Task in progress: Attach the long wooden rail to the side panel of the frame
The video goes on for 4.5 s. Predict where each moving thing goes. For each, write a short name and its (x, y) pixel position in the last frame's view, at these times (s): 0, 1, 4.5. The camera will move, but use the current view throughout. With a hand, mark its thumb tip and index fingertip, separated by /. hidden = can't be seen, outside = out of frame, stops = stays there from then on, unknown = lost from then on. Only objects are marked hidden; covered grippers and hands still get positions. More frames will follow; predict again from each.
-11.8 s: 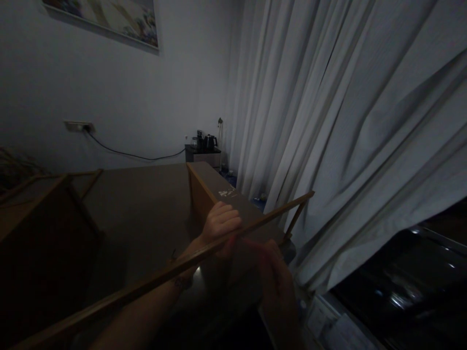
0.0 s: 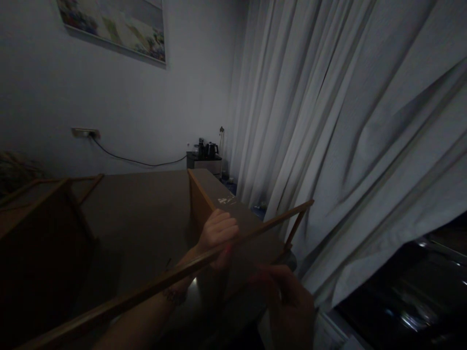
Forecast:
left hand: (233, 247)/(230, 245) (233, 248)/(231, 245) (246, 238)/(241, 238)
right hand: (260, 273)/(256, 277) (258, 284)/(246, 273) (256, 278)/(250, 264)

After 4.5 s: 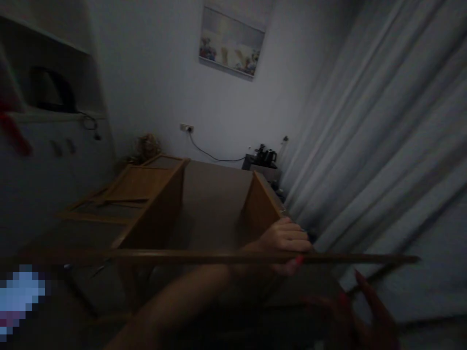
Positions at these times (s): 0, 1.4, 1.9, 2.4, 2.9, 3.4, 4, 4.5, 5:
small metal hex key: hidden (324, 279) (315, 283) (319, 296) (322, 283) (321, 297) (324, 282) (318, 287) (308, 279)
left hand: (312, 262)/(302, 259) (307, 260)/(299, 263) (296, 262)/(300, 244) (290, 253)/(299, 243) (292, 253)/(300, 245) (293, 257)/(307, 250) (303, 264)/(316, 249) unknown
right hand: (324, 313)/(322, 293) (338, 292)/(329, 274) (324, 288)/(308, 268) (320, 312)/(304, 282) (337, 282)/(329, 258) (331, 319)/(311, 302) (336, 292)/(336, 285) (325, 304)/(322, 307) (316, 278)/(286, 294)

